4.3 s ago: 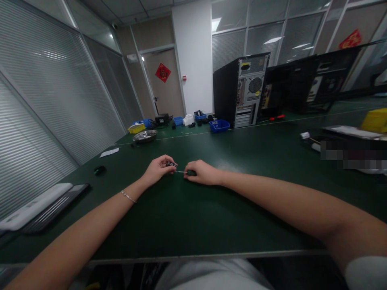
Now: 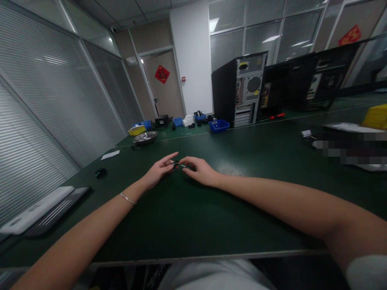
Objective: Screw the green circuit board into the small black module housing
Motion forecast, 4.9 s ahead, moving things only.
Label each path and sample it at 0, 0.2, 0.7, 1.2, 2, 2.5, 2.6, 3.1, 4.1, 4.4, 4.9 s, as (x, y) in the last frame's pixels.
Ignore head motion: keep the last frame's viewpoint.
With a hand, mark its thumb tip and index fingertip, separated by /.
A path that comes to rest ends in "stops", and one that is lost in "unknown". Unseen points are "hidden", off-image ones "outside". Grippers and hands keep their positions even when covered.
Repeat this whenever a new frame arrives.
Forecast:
small black module with green circuit board: (175, 165) (176, 165) (175, 165) (175, 167) (175, 167) (174, 167) (174, 166) (169, 158) (175, 162) stops
left hand: (174, 166)/(178, 155) (174, 166)/(177, 160) (174, 165)/(178, 162) (174, 165)/(178, 163) (175, 166)/(178, 163) (174, 166)/(178, 163) (174, 165)/(177, 162) (169, 159)/(168, 158) (174, 162)/(178, 160) stops

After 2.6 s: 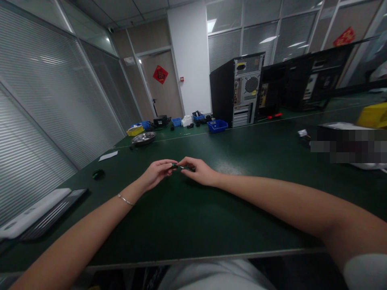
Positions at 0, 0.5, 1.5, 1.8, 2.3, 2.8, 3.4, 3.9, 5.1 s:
small black module with green circuit board: (173, 167) (167, 159) (173, 163) (173, 164) (173, 164) (174, 168) (173, 163) stops
left hand: (173, 165)/(176, 162) (168, 160)/(166, 158) (172, 163)/(177, 161) (172, 164)/(177, 162) (172, 163)/(178, 162) (173, 166)/(179, 164) (172, 163)/(178, 161) (173, 164)/(178, 162) (172, 161)/(178, 158)

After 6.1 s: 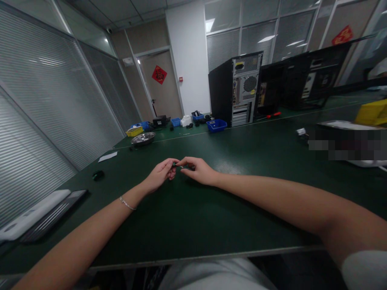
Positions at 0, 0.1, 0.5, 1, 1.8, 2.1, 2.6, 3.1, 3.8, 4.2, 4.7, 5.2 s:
small black module with green circuit board: (174, 165) (173, 164) (182, 172) (178, 172) (173, 163) (175, 161) (178, 164) (180, 169) stops
left hand: (173, 162)/(180, 163) (172, 161)/(179, 162) (183, 179)/(188, 174) (180, 177)/(187, 171) (172, 163)/(174, 158) (173, 165)/(175, 158) (175, 166)/(176, 163) (179, 171)/(178, 168) (178, 170)/(177, 167) (178, 171)/(175, 166) (178, 170)/(179, 160) (182, 174)/(184, 163)
right hand: (182, 171)/(177, 167) (183, 170)/(177, 166) (185, 164)/(181, 159) (185, 165)/(181, 160) (181, 182)/(180, 177) (184, 180)/(182, 179) (184, 171)/(183, 170) (185, 169)/(182, 169) (186, 170)/(182, 169) (188, 172)/(180, 169) (187, 171)/(178, 168) (183, 167)/(184, 165)

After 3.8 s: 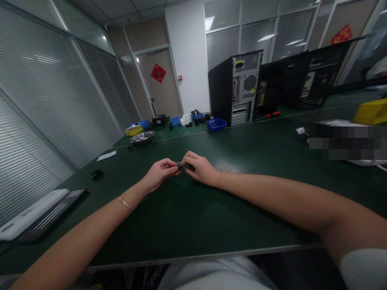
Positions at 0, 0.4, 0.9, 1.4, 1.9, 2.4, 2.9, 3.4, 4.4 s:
small black module with green circuit board: (180, 167) (178, 166) (177, 164) (178, 166) (169, 157) (171, 160) (172, 162) (174, 164) (175, 164)
left hand: (178, 169)/(176, 166) (177, 170)/(175, 165) (177, 169)/(178, 159) (181, 173)/(183, 162) (170, 161)/(172, 156) (100, 155)/(103, 159) (149, 155)/(147, 150) (174, 166)/(177, 159) (177, 166)/(180, 162)
right hand: (186, 169)/(182, 168) (187, 171)/(179, 168) (186, 170)/(178, 167) (183, 166)/(183, 164) (183, 165)/(183, 164) (180, 176)/(179, 174) (181, 173)/(178, 167) (183, 169)/(177, 163) (184, 170)/(176, 163)

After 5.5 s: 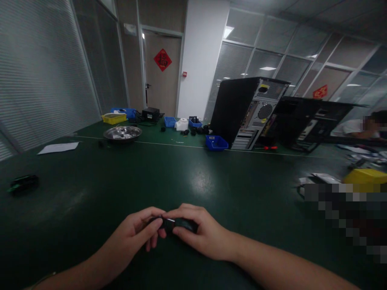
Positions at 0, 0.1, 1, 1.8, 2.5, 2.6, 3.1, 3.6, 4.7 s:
small black module with green circuit board: (161, 222) (159, 223) (160, 224) (154, 220) (152, 218) (151, 220) (149, 217) (150, 219) (154, 225)
left hand: (164, 219)/(170, 221) (163, 220)/(169, 221) (163, 221)/(170, 223) (159, 227)/(167, 216) (158, 225)/(165, 214) (157, 225)/(165, 214) (155, 225)/(162, 215) (156, 226)/(164, 216) (158, 234)/(167, 222)
right hand: (176, 233)/(163, 217) (175, 235)/(162, 218) (174, 235)/(161, 219) (175, 230)/(160, 216) (173, 228)/(160, 215) (172, 228)/(159, 215) (172, 231)/(162, 215) (176, 228)/(164, 214) (179, 219)/(174, 204)

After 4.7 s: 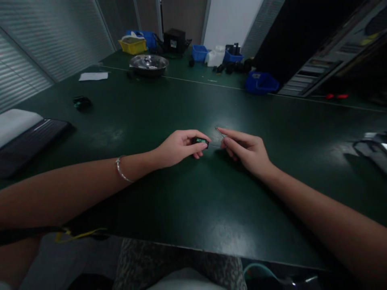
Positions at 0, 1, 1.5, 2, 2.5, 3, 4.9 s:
left hand: (207, 148)/(212, 143) (207, 139)/(212, 134) (211, 146)/(217, 139) (212, 150)/(217, 144) (211, 151)/(217, 145) (212, 149)/(218, 145) (213, 150)/(222, 142)

